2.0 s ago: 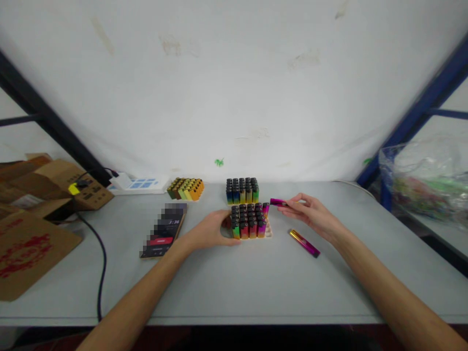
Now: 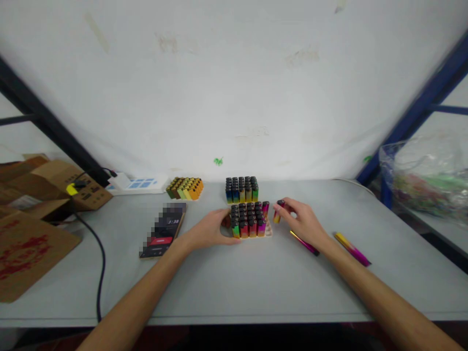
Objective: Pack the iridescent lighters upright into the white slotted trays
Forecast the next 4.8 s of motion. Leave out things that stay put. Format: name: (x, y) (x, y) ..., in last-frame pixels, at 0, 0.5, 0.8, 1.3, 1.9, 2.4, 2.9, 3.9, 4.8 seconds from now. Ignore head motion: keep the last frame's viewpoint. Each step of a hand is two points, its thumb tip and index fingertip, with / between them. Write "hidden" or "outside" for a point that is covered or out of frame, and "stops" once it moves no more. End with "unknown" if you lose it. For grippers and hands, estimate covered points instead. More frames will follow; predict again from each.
magenta and gold lighter: (279, 212) (272, 213) (267, 211) (267, 210) (267, 210) (267, 210) (267, 210) (267, 210) hidden
magenta and gold lighter: (305, 243) (305, 242) (305, 242) (305, 242) (295, 202) (295, 196) (297, 205) (292, 208) (271, 216)
right hand: (274, 206)/(279, 216) (267, 214)/(269, 218) (267, 219)/(269, 216) (301, 240)/(308, 240) (290, 202)/(289, 201) (288, 198)/(288, 207) (282, 200)/(299, 215) (288, 194)/(290, 215) (272, 211)/(271, 215)

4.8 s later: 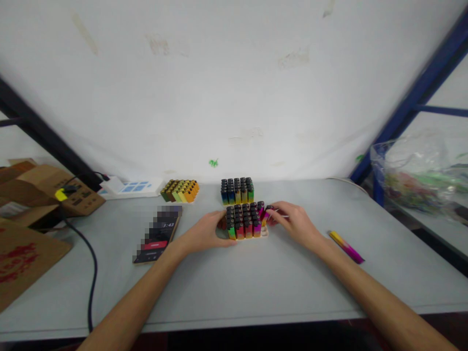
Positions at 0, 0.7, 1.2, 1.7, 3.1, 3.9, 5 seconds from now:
magenta and gold lighter: (346, 247) (346, 247) (318, 226) (289, 186) (282, 208) (284, 207) (278, 210)
right hand: (267, 212)/(266, 216) (327, 227)/(334, 224) (311, 220)/(310, 217) (295, 186)/(298, 193) (280, 195)/(279, 217) (282, 193)/(275, 211) (276, 200)/(274, 210)

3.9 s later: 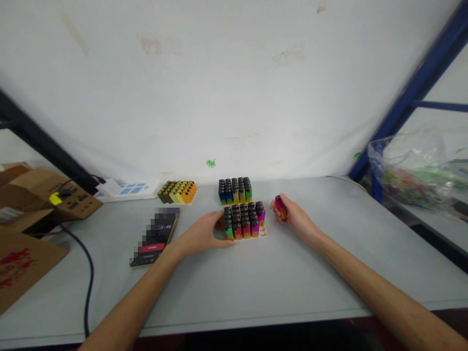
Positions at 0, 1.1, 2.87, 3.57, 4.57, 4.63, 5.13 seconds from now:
magenta and gold lighter: (281, 207) (275, 210) (265, 217) (265, 221) stops
smartphone: (155, 237) (155, 237) (153, 232) (143, 229) (128, 230) (127, 230) (135, 225)
left hand: (234, 244)/(231, 224) (234, 243)/(232, 223) (163, 244)/(144, 232) (164, 240)/(128, 219) (154, 245)/(107, 214) (154, 245)/(108, 214) (146, 236)/(125, 228)
right hand: (279, 192)/(273, 211) (274, 199)/(273, 209) (265, 223)/(266, 222) (267, 228)/(268, 225) (271, 226)/(271, 224) (270, 227)/(272, 224) (264, 231)/(272, 231)

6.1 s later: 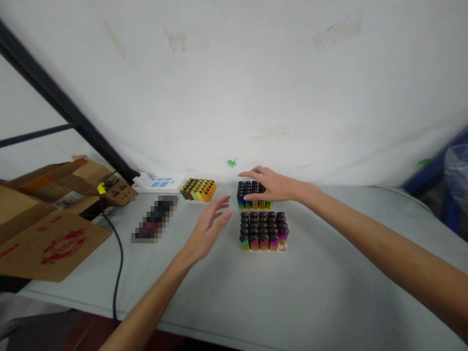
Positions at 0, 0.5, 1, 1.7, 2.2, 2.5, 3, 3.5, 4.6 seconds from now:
white tray of red, green and magenta lighters: (263, 232) (263, 233) (264, 231) (261, 225) (259, 227) (240, 223) (236, 200) stops
white slotted tray: (255, 203) (268, 206) (264, 207) (266, 202) (280, 208) (293, 214) (292, 217) (296, 239) (295, 234)
bunch of blue, green and gold lighters: (255, 194) (267, 199) (262, 202) (264, 196) (281, 200) (295, 204) (292, 207) (297, 225) (310, 229)
left hand: (235, 216)/(232, 199) (261, 263)/(243, 204) (264, 251)/(252, 200) (261, 245)/(253, 200) (255, 248)/(252, 208) (237, 241)/(238, 208) (238, 215)/(229, 193) (230, 214)/(218, 184) (304, 261)/(303, 220)
right hand: (248, 200)/(240, 178) (258, 205)/(250, 186) (251, 199)/(244, 193) (249, 197)/(250, 184) (267, 192)/(270, 185) (280, 195)/(282, 185) (274, 206)/(279, 191) (277, 214)/(284, 204) (293, 201)/(294, 215)

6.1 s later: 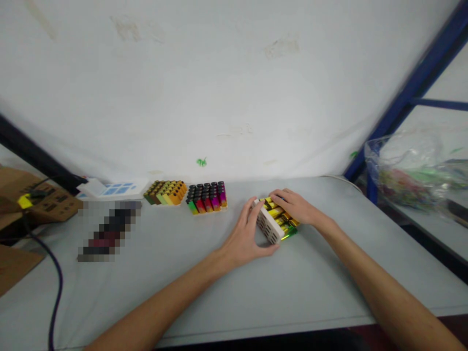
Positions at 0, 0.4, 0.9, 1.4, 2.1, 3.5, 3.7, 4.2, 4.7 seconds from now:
bunch of blue, green and gold lighters: (282, 216) (282, 216) (282, 217) (282, 218) (288, 218) (292, 219) (293, 219) (293, 220) (295, 216)
right hand: (273, 202)/(266, 202) (275, 194)/(272, 200) (278, 194)/(276, 201) (278, 191)/(278, 203) (281, 190)/(280, 200) (274, 201)/(268, 207) (275, 202)/(269, 206) (280, 202)/(270, 205) (266, 209)/(260, 209)

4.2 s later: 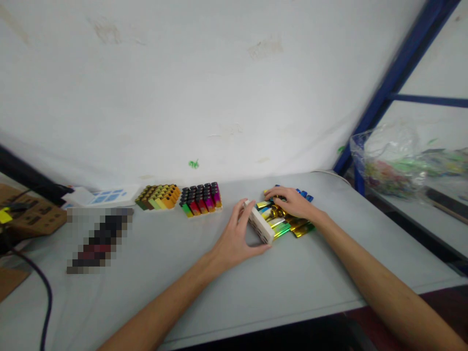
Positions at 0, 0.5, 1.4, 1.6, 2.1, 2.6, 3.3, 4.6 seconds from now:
white slotted tray: (259, 223) (260, 223) (258, 224) (258, 223) (257, 222) (259, 222) (256, 222) (246, 228)
bunch of blue, green and gold lighters: (287, 215) (288, 212) (288, 213) (289, 210) (290, 208) (295, 208) stops
left hand: (268, 246)/(257, 202) (268, 246)/(257, 201) (266, 246)/(256, 203) (267, 246)/(256, 203) (266, 245)/(255, 203) (266, 245)/(256, 203) (263, 243)/(255, 204) (253, 254)/(249, 216)
right hand: (273, 200)/(264, 203) (260, 207)/(254, 207) (265, 205)/(256, 205) (259, 211)/(251, 208) (259, 211)/(256, 211) (256, 222)/(249, 216) (252, 218)/(247, 216) (251, 217)/(246, 213)

